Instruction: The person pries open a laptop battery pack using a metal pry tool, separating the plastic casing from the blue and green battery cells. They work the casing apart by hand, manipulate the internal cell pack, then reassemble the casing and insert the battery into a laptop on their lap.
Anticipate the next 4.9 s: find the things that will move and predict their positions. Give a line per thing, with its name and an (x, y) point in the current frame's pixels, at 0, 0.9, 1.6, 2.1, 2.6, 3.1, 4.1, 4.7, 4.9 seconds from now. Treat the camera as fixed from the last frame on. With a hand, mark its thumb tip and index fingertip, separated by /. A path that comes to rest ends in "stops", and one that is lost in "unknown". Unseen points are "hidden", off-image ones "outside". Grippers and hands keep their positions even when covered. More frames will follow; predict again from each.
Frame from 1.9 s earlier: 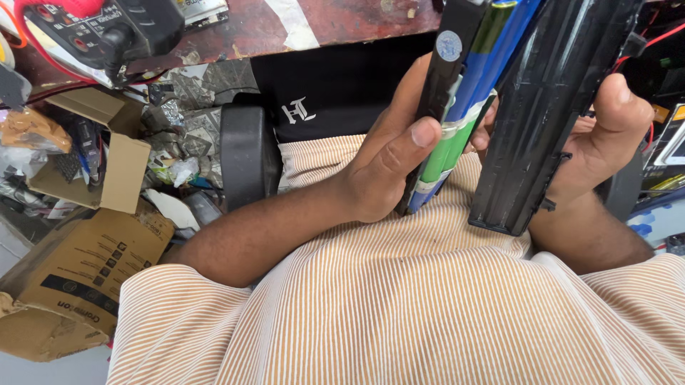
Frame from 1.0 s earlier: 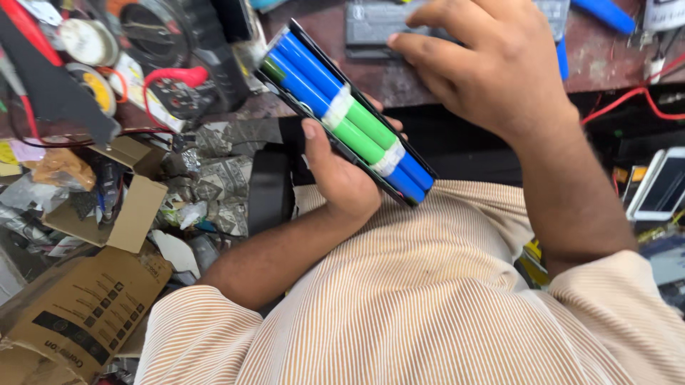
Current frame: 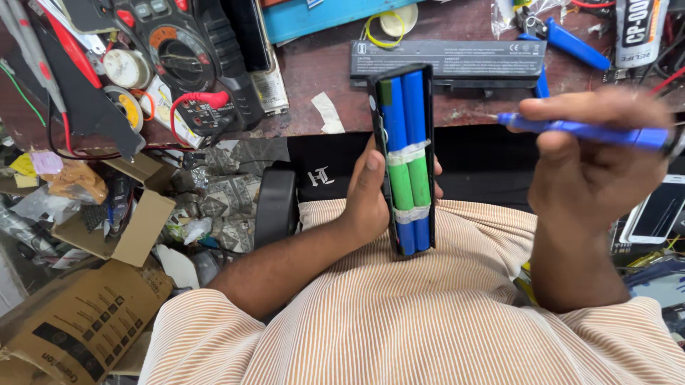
open battery pack with blue and green cells: (406, 160) (410, 165) (396, 164) (384, 145) (384, 143) (395, 153) (400, 168) (399, 164) (398, 161)
small blue screwdriver: (583, 130) (477, 178) (495, 177) (475, 102) (455, 26) stops
metal tweezers (pry tool): hidden hidden hidden hidden outside (535, 122) (440, 148) (502, 172) (495, 177)
left hand: (368, 156)/(418, 135) (398, 162)/(421, 145) (377, 146)/(405, 138) (366, 126)/(391, 114) (364, 125)/(389, 118) (375, 142)/(404, 126) (378, 150)/(408, 151) (386, 167)/(411, 142) (385, 167)/(407, 149)
right hand: (538, 133)/(574, 114) (455, 168)/(484, 167) (470, 157)/(499, 157) outside outside (469, 107)/(501, 102) (423, 122)/(432, 141) (451, 133)/(469, 131) (448, 141)/(467, 133)

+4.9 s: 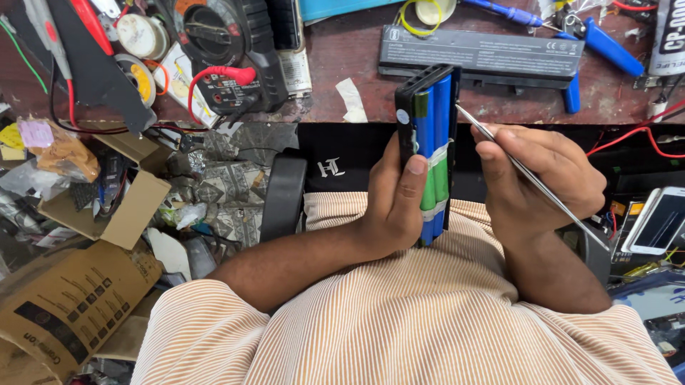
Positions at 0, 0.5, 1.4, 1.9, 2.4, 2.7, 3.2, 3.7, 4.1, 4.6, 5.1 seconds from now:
open battery pack with blue and green cells: (429, 154) (430, 151) (426, 157) (455, 171) (458, 170) (460, 165) (455, 162) (454, 167) (452, 167) (451, 159) (445, 165)
metal tweezers (pry tool): (531, 176) (550, 173) (479, 173) (645, 112) (602, 204) (577, 220) (526, 219) (538, 231) (521, 231) (459, 232) (495, 211)
left hand: (417, 159)/(437, 142) (421, 151)/(439, 136) (413, 144)/(440, 129) (437, 164)/(459, 148) (444, 186)/(453, 153) (449, 194)/(445, 133) (449, 194)/(444, 134) (444, 199)/(446, 147) (445, 203)/(440, 143) (438, 195)/(431, 141) (428, 186)/(440, 151)
right hand: (483, 137)/(504, 129) (478, 130)/(498, 119) (450, 134)/(458, 125) (612, 106)/(657, 75) (554, 167)/(608, 169) (523, 181)/(575, 189) (496, 180)/(538, 197) (498, 181)/(544, 205) (486, 180)/(526, 205) (440, 174)/(442, 191) (468, 181)/(486, 200)

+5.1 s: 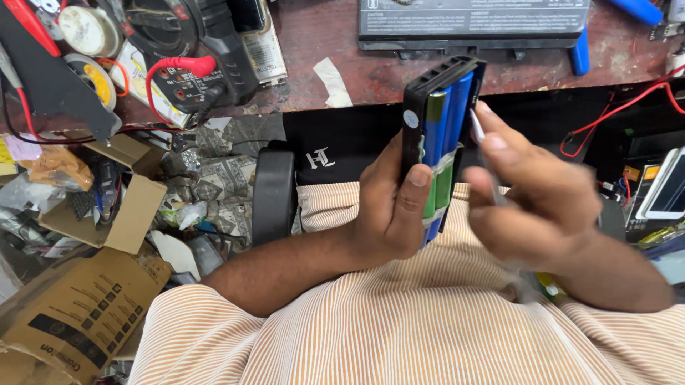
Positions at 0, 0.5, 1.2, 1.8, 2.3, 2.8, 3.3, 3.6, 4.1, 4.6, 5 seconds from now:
open battery pack with blue and green cells: (439, 148) (443, 155) (445, 158) (453, 165) (454, 161) (462, 159) (481, 143) (464, 163) (474, 144) (463, 158) (472, 171)
metal tweezers (pry tool): (498, 198) (579, 209) (539, 215) (576, 204) (601, 199) (605, 185) (493, 245) (608, 189) (572, 246) (530, 258) (625, 198)
left hand: (421, 174)/(432, 132) (425, 183)/(437, 136) (426, 188)/(440, 140) (429, 186)/(450, 156) (440, 189)/(455, 137) (450, 196)/(454, 136) (463, 196)/(450, 119) (447, 204)/(457, 138) (458, 194)/(452, 115) (447, 174)/(451, 128) (444, 188)/(458, 146)
right hand: (466, 165)/(487, 185) (510, 155)/(571, 168) (487, 170)/(534, 184) (514, 166)/(558, 174) (523, 152)/(570, 158) (550, 167)/(591, 165) (498, 187)/(506, 188) (563, 171)/(599, 170) (505, 163)/(525, 170) (500, 203)/(529, 213) (587, 183)/(678, 165)

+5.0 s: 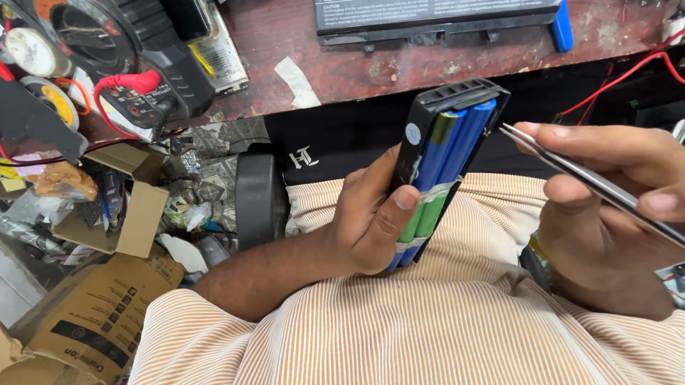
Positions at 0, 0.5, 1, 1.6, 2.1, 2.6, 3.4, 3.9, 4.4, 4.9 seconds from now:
open battery pack with blue and green cells: (439, 171) (439, 169) (337, 112) (346, 113) (372, 123) (388, 128) (406, 156) (482, 365) (446, 384) outside
black plastic battery cover: (437, 16) (437, 16) (437, 16) (455, 11) (606, 36) (518, 81) (470, 132) (570, 321) (504, 375) (462, 349)
metal tweezers (pry tool): (605, 190) (596, 212) outside outside outside outside outside hidden hidden hidden
left hand: (408, 191)/(426, 144) (409, 192)/(423, 138) (293, 128)/(341, 72) (295, 133)/(344, 61) (326, 121)/(385, 103) (353, 111)/(418, 93) (377, 122)/(431, 100) outside/(496, 305) outside/(458, 340) outside/(444, 340)
right hand: (558, 179)/(653, 157) (545, 170)/(568, 153) outside (440, 55)/outside (644, 116)/(586, 85) (598, 102)/(499, 121) (522, 172)/(465, 128) outside/(586, 330) outside outside/(482, 360)

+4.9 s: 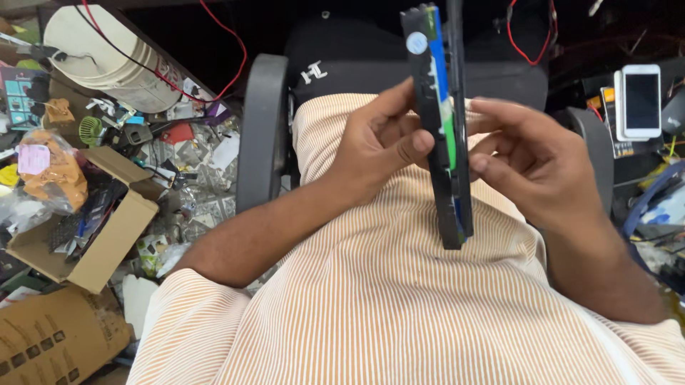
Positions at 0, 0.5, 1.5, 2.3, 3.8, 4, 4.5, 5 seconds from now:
open battery pack with blue and green cells: (437, 126) (441, 124) (428, 121) (428, 120) (453, 128) (453, 132) (451, 128) (457, 123)
black plastic battery cover: (459, 112) (461, 119) (493, 128) (502, 125) (520, 132) (522, 133) (530, 140) (521, 134)
left hand: (426, 140)/(438, 79) (428, 141)/(439, 98) (399, 127)/(441, 80) (403, 145)/(439, 91) (428, 171)/(435, 88) (426, 175)/(436, 98) (423, 162)/(432, 73) (436, 180)/(429, 62)
right hand: (478, 160)/(480, 101) (477, 174)/(477, 108) (503, 188)/(512, 113) (497, 190)/(516, 123) (501, 201)/(537, 135) (500, 208)/(539, 138) (499, 209)/(540, 142) (505, 193)/(541, 129)

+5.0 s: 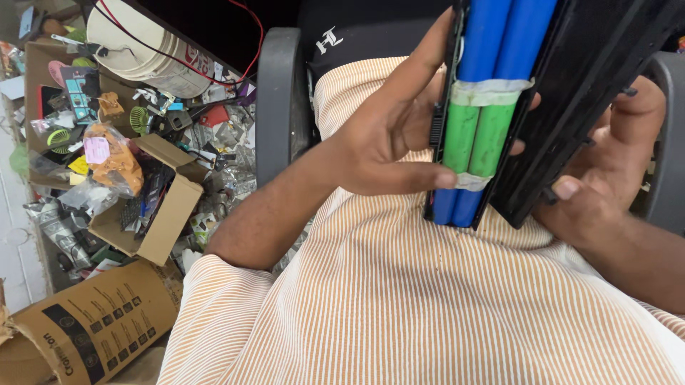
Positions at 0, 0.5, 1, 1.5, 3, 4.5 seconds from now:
open battery pack with blue and green cells: (486, 92) (481, 88) (477, 99) (458, 81) (457, 96) (477, 99)
black plastic battery cover: (578, 96) (592, 96) (608, 87) (588, 84) (514, 96) (538, 80)
left hand: (462, 163)/(448, 17) (461, 161)/(427, 21) (441, 120)/(450, 28) (426, 100)/(425, 3) (442, 105)/(429, 27) (460, 196)/(435, 25)
right hand: (552, 173)/(606, 88) (566, 159)/(634, 66) (634, 128)/outside (616, 126)/(671, 3) (516, 154)/(531, 57) (507, 204)/(537, 119)

